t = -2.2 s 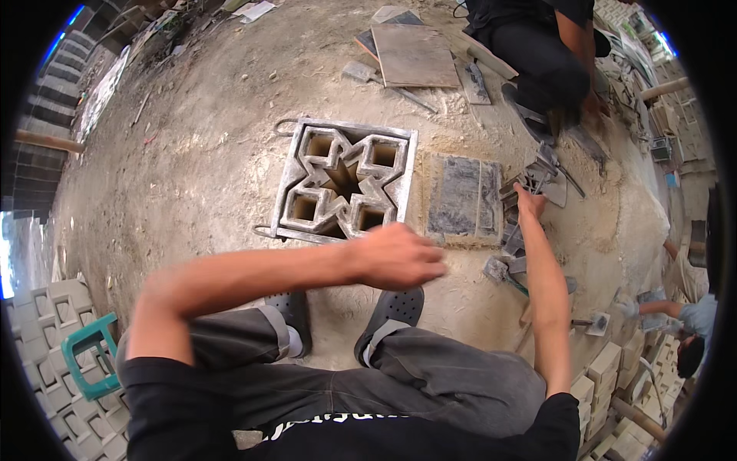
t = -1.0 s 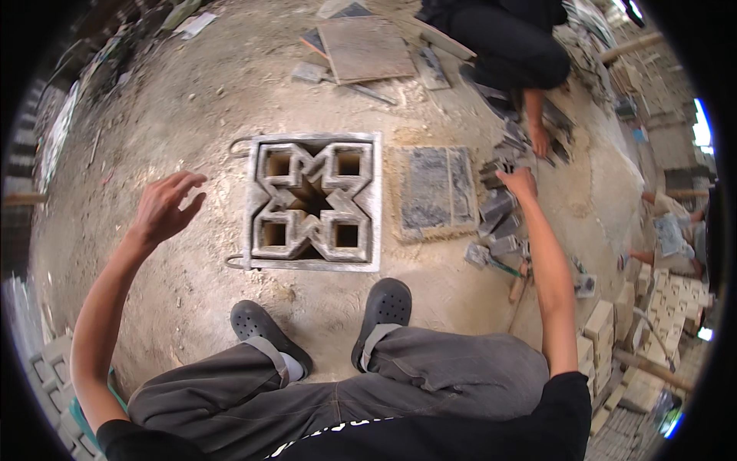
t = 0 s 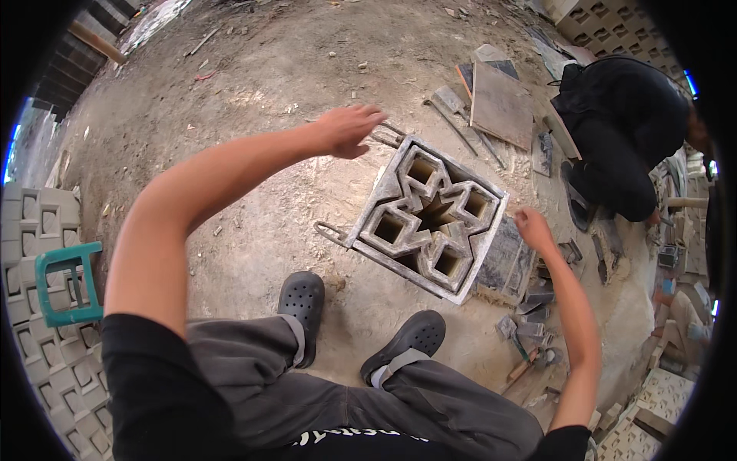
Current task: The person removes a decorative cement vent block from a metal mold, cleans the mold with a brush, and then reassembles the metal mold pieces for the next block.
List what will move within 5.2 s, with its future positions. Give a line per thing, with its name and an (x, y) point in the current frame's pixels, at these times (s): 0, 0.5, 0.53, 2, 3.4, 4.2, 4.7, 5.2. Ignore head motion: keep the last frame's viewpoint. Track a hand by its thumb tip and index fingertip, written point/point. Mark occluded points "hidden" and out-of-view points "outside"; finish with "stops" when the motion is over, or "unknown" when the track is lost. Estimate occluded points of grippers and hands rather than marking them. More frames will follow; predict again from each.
left hand: (371, 145)/(387, 116) (401, 144)/(399, 133) (402, 144)/(401, 132) (407, 135)/(390, 138) (352, 261)/(349, 234) (348, 259)/(361, 226) (352, 253)/(344, 232) (345, 258)/(349, 241)
right hand: (516, 218)/(518, 214) (528, 356)/(535, 344) (528, 359)/(535, 347) (531, 349)/(533, 343) (360, 319)/(366, 310) (358, 320)/(363, 308) (358, 320)/(364, 307) (361, 317)/(367, 304)

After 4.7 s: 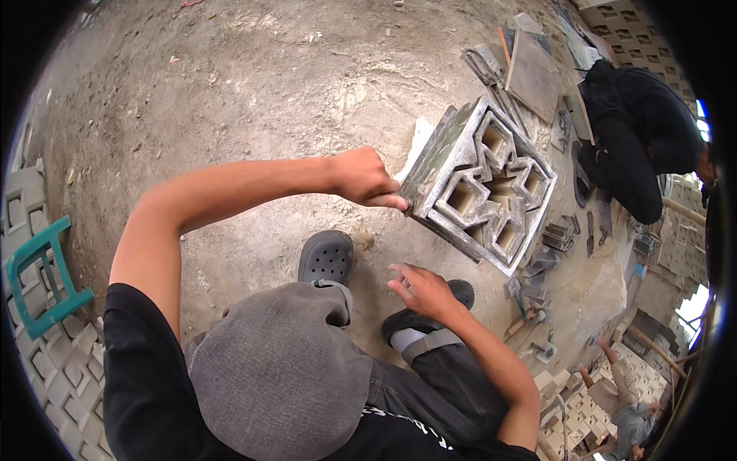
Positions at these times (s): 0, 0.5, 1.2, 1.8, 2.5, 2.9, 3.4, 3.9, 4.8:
L-shaped metal mold half with clamps: (533, 228) (533, 228) (533, 228) (533, 228) (524, 227) (519, 226) (525, 227) (532, 236) (542, 281)
left hand: (394, 214)/(380, 188) (392, 221)/(396, 202) (406, 250)/(397, 239) (498, 103)/(472, 97) (458, 163)/(439, 130) (423, 207)/(397, 210) (430, 212)/(405, 219) (437, 223)/(416, 230) (490, 281)/(465, 278)
right hand: (392, 285)/(394, 270) (395, 282)/(398, 266) (433, 280)/(444, 270) (535, 202)/(525, 212) (550, 182)/(534, 171) (536, 161)/(524, 157) (541, 170)/(531, 163) (547, 181)/(537, 174) (564, 236)/(555, 230)

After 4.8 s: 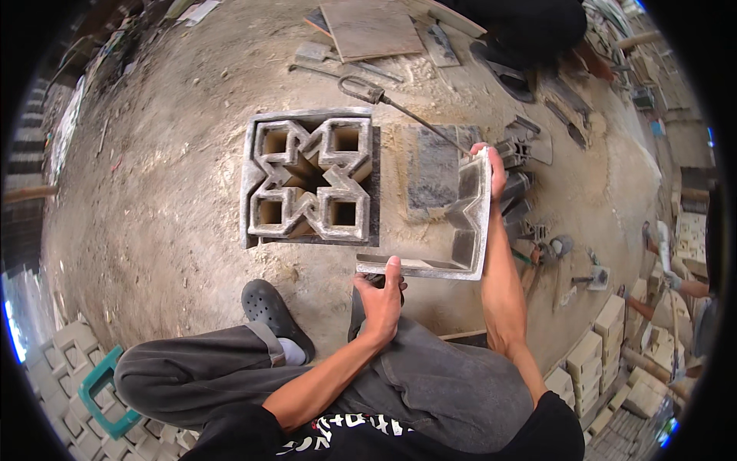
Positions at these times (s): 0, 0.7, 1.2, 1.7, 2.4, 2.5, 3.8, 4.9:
L-shaped metal mold half with clamps: (473, 222) (509, 243) (500, 193) (494, 177) (475, 181) stops
L-shaped metal mold half: (249, 165) (249, 165) (249, 165) (249, 165) (249, 165) (251, 163) (256, 153) (243, 136)
left hand: (395, 259)/(381, 267) (438, 250)/(432, 255) (435, 219)/(433, 227) (448, 211)/(435, 216) (241, 203)/(233, 204) (249, 201)/(249, 204) (253, 192)/(257, 204) (235, 181)/(240, 195)
right hand: (493, 150)/(477, 152) (541, 184)/(529, 180) (500, 127)/(489, 128) (484, 126)/(489, 120) (350, 88)/(352, 92) (328, 108)/(336, 106) (319, 109)/(328, 106) (297, 94)/(307, 92)

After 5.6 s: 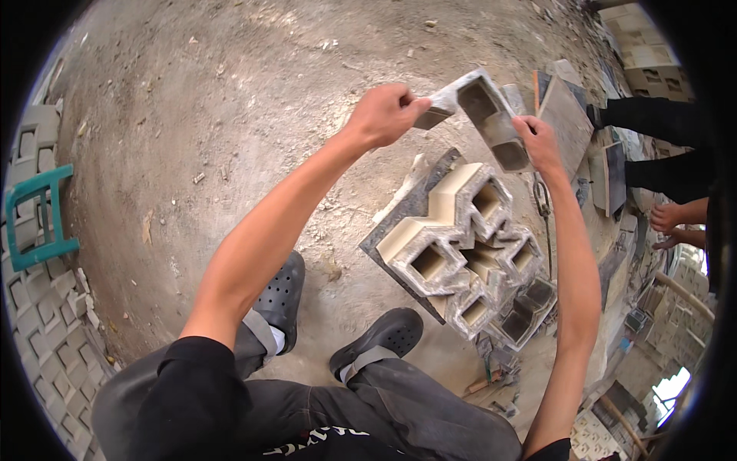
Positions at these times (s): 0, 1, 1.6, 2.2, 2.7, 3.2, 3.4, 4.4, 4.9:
star-patterned metal mold plate: (477, 254) (475, 253) (467, 242) (467, 243) (464, 241) (465, 241) (464, 241) (472, 247) (473, 250)
left hand: (429, 103)/(409, 112) (475, 227)/(476, 196) (462, 236)/(470, 203) (464, 228)/(467, 205) (459, 228)/(467, 197) (459, 229)/(462, 201) (457, 227)/(463, 199) (431, 234)/(487, 214) (428, 231)/(471, 216)
right hand: (513, 119)/(512, 123) (516, 242)/(530, 236) (483, 247)/(505, 229) (486, 246)/(502, 231) (491, 248)/(502, 241) (492, 248)/(504, 241) (494, 248)/(504, 240) (483, 288)/(510, 243) (491, 292)/(510, 260)

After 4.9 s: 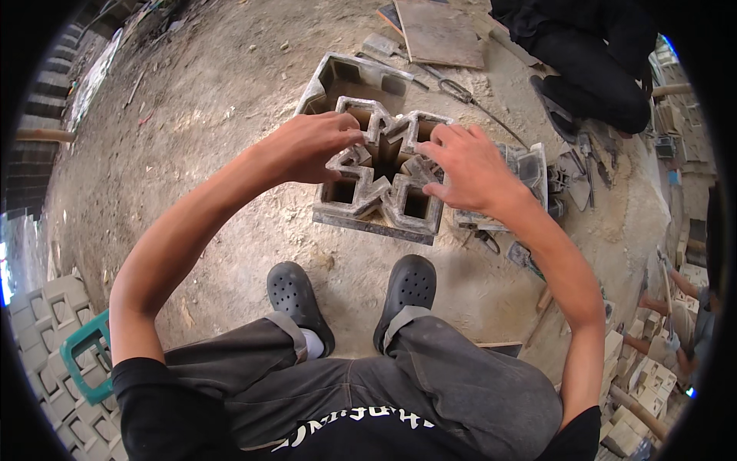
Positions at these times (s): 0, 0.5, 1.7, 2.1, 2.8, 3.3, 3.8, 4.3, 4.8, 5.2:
star-patterned metal mold plate: (386, 163) (388, 162) (386, 161) (385, 161) (541, 144) (505, 150) (495, 178) (484, 181) (490, 178) (490, 178)
left hand: (338, 173)/(359, 139) (355, 152)/(322, 161) (358, 158)/(335, 153) (356, 158)/(333, 154) (510, 115)/(503, 116) (486, 128)/(476, 124) (473, 166)/(468, 164) (466, 185)/(460, 183) (523, 215)/(519, 201) (476, 320)/(468, 304)
right hand: (431, 183)/(422, 146) (435, 175)/(445, 180) (422, 170)/(439, 174) (422, 173)/(439, 175) (558, 161)/(566, 170) (518, 161)/(525, 171) (512, 177)/(519, 181) (503, 190)/(501, 190) (517, 184)/(520, 185) (476, 173)/(471, 178)

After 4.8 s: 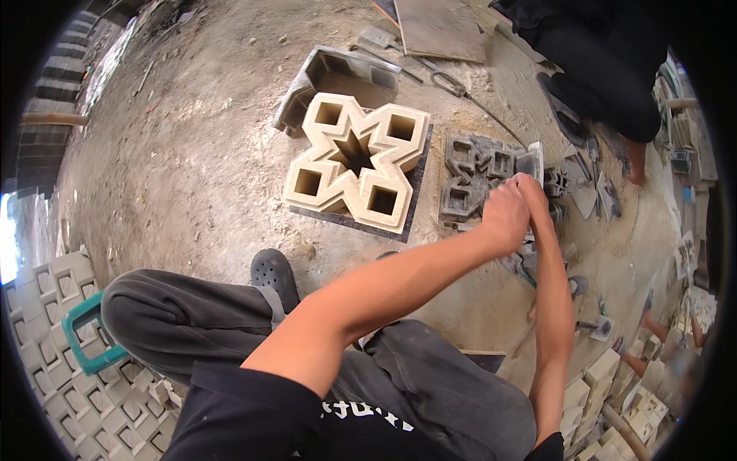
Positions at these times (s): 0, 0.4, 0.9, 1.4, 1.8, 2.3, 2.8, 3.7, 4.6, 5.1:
left hand: (507, 216)/(504, 200) (426, 328)/(422, 309) (238, 111)/(251, 118) (298, 107)/(311, 95) (316, 121)/(322, 110) (324, 125)/(331, 113) (319, 127)/(325, 120) (316, 122)/(321, 117) (306, 139)/(312, 156) (308, 137)/(312, 150)
right hand: (506, 182)/(510, 184) (456, 168)/(451, 174) (428, 178)/(425, 186) (437, 191)/(437, 192) (444, 202)/(441, 197) (449, 215)/(445, 208) (434, 214)/(438, 207) (428, 227)/(435, 212) (436, 176)/(425, 179) (424, 157)/(404, 161)

